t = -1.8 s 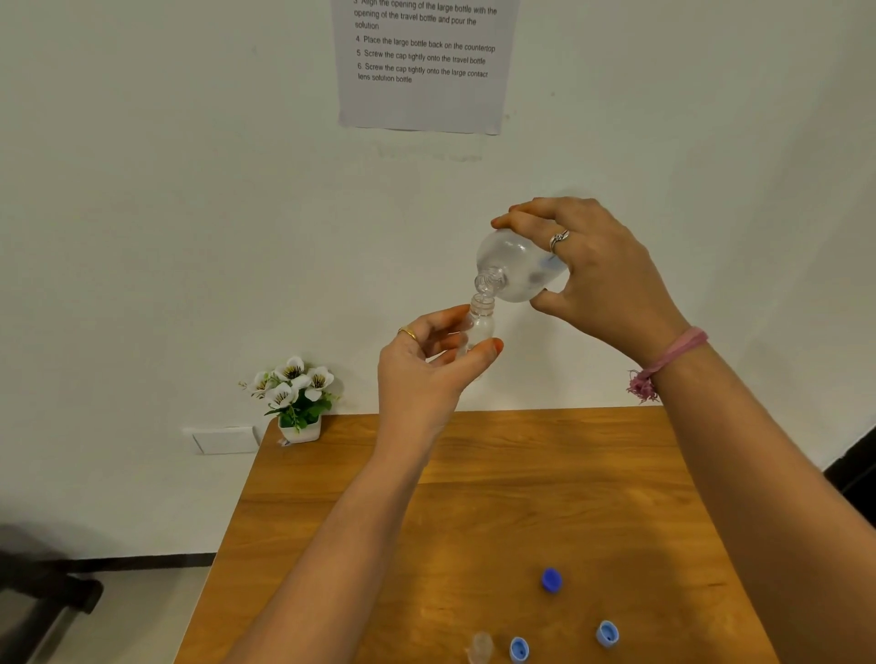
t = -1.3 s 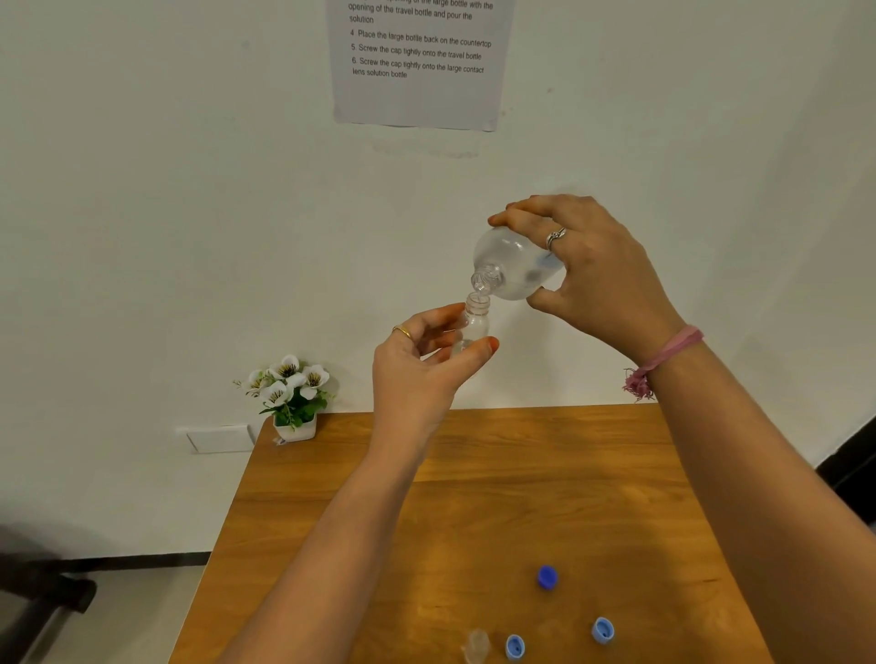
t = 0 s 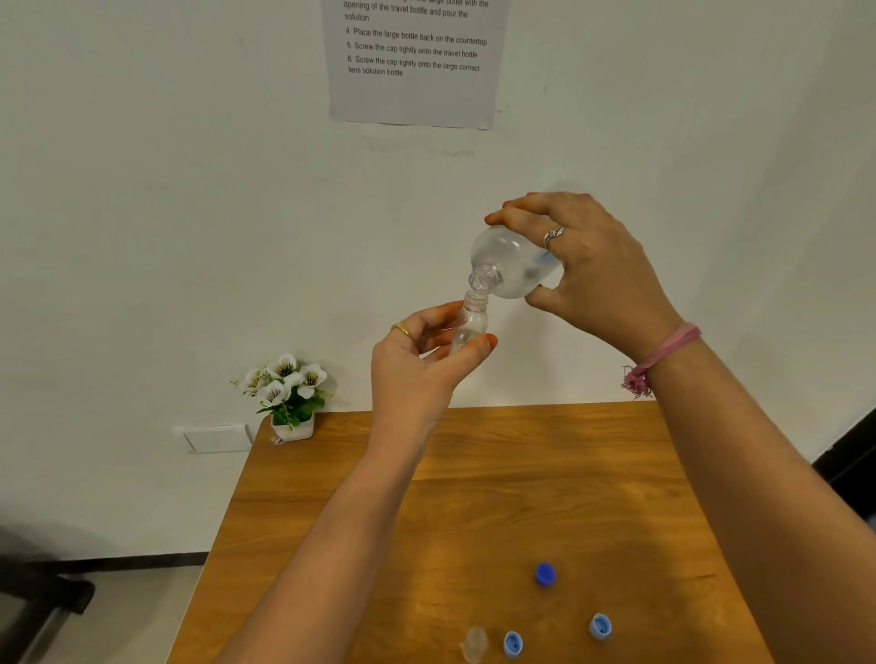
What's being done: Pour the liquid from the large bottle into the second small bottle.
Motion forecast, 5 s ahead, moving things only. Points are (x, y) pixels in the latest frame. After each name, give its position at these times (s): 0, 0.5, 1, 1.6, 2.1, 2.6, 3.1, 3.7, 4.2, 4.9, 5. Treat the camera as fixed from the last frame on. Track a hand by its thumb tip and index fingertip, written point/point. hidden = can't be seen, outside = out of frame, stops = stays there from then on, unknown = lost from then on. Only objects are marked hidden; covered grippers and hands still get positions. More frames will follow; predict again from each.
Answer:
right hand: (523, 278)/(500, 214) (526, 276)/(502, 216) (524, 277)/(501, 216) (522, 280)/(500, 217) (522, 280)/(500, 218) (523, 280)/(501, 218) (525, 280)/(505, 219) (529, 285)/(507, 220) (532, 294)/(510, 225) stops

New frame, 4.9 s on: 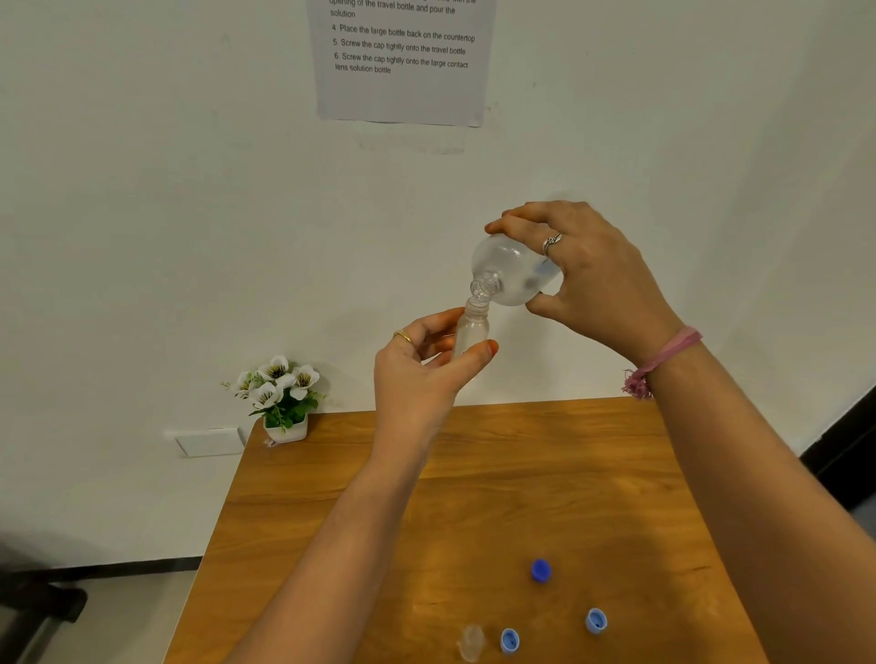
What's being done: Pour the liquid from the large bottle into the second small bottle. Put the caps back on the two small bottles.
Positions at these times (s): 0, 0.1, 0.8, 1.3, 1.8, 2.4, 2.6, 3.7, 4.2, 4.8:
large clear solution bottle: (517, 268) (519, 268) (542, 281) (570, 377) (545, 469) (504, 540) (503, 546) stops
small clear travel bottle: (471, 334) (472, 335) (493, 343) (550, 417) (589, 580) (560, 628) stops
small clear travel bottle: (471, 642) (471, 642) (471, 642) (471, 642) (471, 642) (471, 642) (471, 642) (471, 642) (470, 637) (445, 493)
small light blue cap: (509, 639) (509, 639) (509, 639) (509, 639) (509, 639) (509, 639) (509, 639) hidden hidden (513, 492)
left hand: (493, 341)/(466, 307) (495, 343)/(466, 310) (516, 353)/(487, 321) (569, 432)/(542, 400) (607, 596)/(580, 565) (572, 638)/(550, 612) (570, 639)/(549, 612) outside/(444, 605) (483, 651)/(468, 614) (462, 510)/(443, 476)
right hand: (522, 290)/(500, 225) (524, 290)/(502, 225) (547, 309)/(528, 240) (556, 396)/(566, 335) (544, 495)/(537, 436) (514, 573)/(489, 513) (514, 580)/(489, 516) (515, 656)/(497, 607) (506, 646)/(499, 639) (501, 493)/(498, 479)

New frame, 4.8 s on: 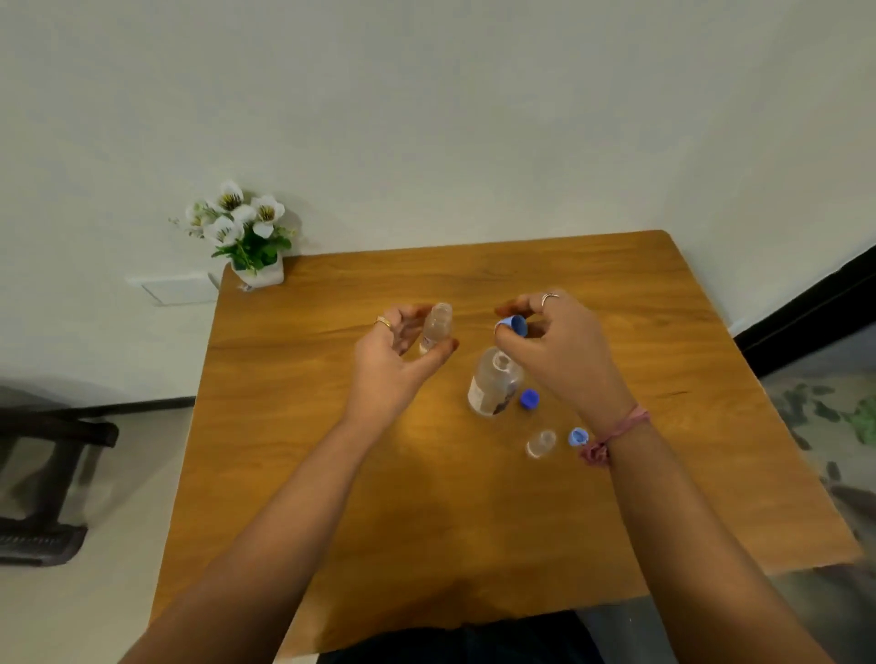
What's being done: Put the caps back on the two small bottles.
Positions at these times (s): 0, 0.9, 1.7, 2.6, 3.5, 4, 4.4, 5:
small clear travel bottle: (435, 329) outside outside (455, 31) (473, 66) (462, 215) (483, 383) (501, 452)
small light blue cap: (512, 326) outside outside outside outside (472, 178) (484, 366) (504, 443)
left hand: (455, 345)/(433, 311) (475, 5)/outside outside (488, 41)/(433, 18) (501, 73)/(454, 58) (488, 222)/(450, 188) (503, 390)/(468, 367) (520, 457)/(486, 438)
right hand: (498, 326)/(495, 312) outside outside outside (468, 1)/outside (559, 176)/(568, 144) (586, 375)/(582, 351) (584, 466)/(576, 423)

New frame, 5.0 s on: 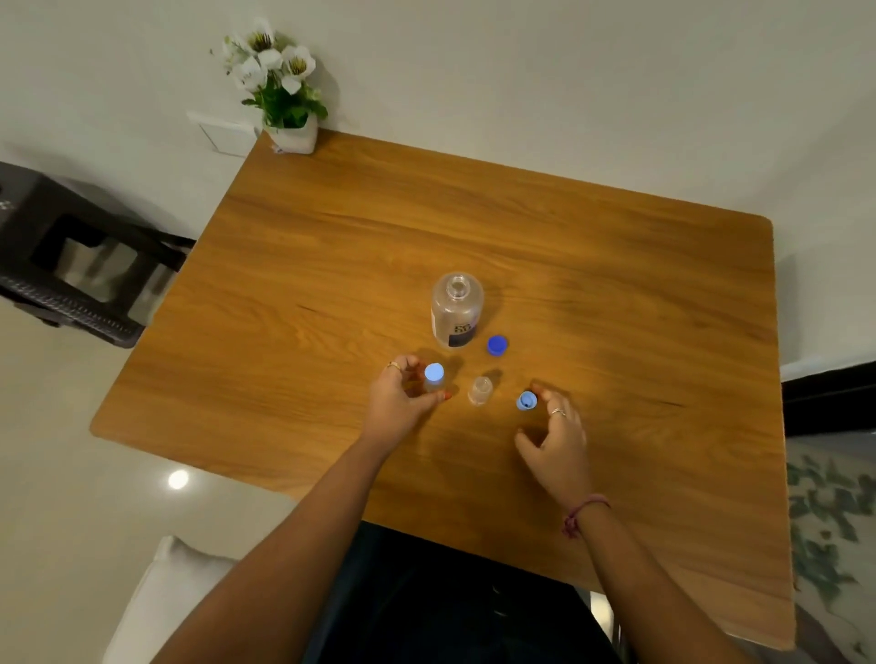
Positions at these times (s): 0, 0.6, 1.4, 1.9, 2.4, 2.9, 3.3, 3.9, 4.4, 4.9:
small clear travel bottle: (480, 390) (480, 390) (491, 390) (526, 293) (496, 24) outside outside outside outside outside
small light blue cap: (526, 400) (529, 401) (540, 398) (582, 281) outside outside outside outside outside outside
left hand: (452, 394)/(426, 363) (489, 458)/(459, 410) (498, 399)/(481, 376) (537, 317)/(521, 289) (508, 68)/(490, 5) outside outside outside outside outside
right hand: (519, 430)/(532, 387) (524, 410)/(533, 391) (529, 407)/(541, 392) (570, 293)/(585, 266) outside outside outside outside outside outside

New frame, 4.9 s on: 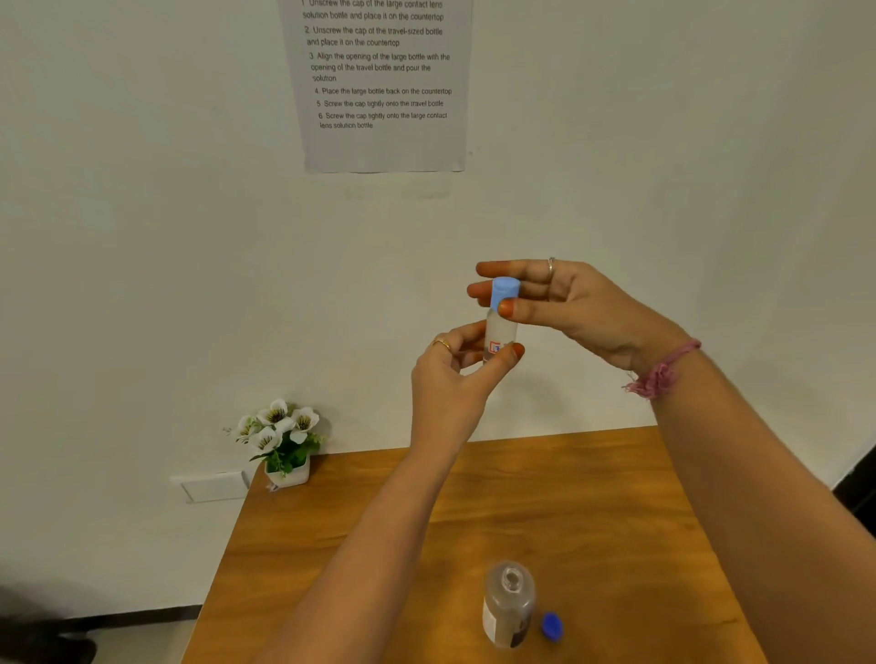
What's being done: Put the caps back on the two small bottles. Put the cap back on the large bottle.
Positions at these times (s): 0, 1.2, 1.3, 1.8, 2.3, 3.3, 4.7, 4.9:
large clear solution bottle: (508, 605) (508, 605) (508, 605) (508, 605) (508, 605) (508, 586) (462, 357) (463, 351)
small clear travel bottle: (500, 331) (514, 361) (528, 380) (560, 641) outside outside hidden hidden
small light blue cap: (504, 293) (523, 323) (540, 342) (572, 631) outside outside hidden hidden
dark blue cap: (552, 626) (552, 626) (552, 626) (552, 626) (552, 626) (552, 623) (471, 271) (465, 266)
left hand: (516, 343)/(494, 321) (535, 381)/(498, 342) (534, 436)/(481, 362) (449, 583)/(454, 545) (479, 651)/(464, 583) (535, 624)/(492, 575) (486, 372)/(457, 325) (488, 365)/(459, 320)
right hand: (502, 310)/(481, 267) (507, 322)/(499, 306) (525, 345)/(519, 327) (569, 640)/(557, 605) outside/(550, 662) (549, 637)/(541, 601) (482, 274)/(449, 258) (474, 270)/(439, 252)

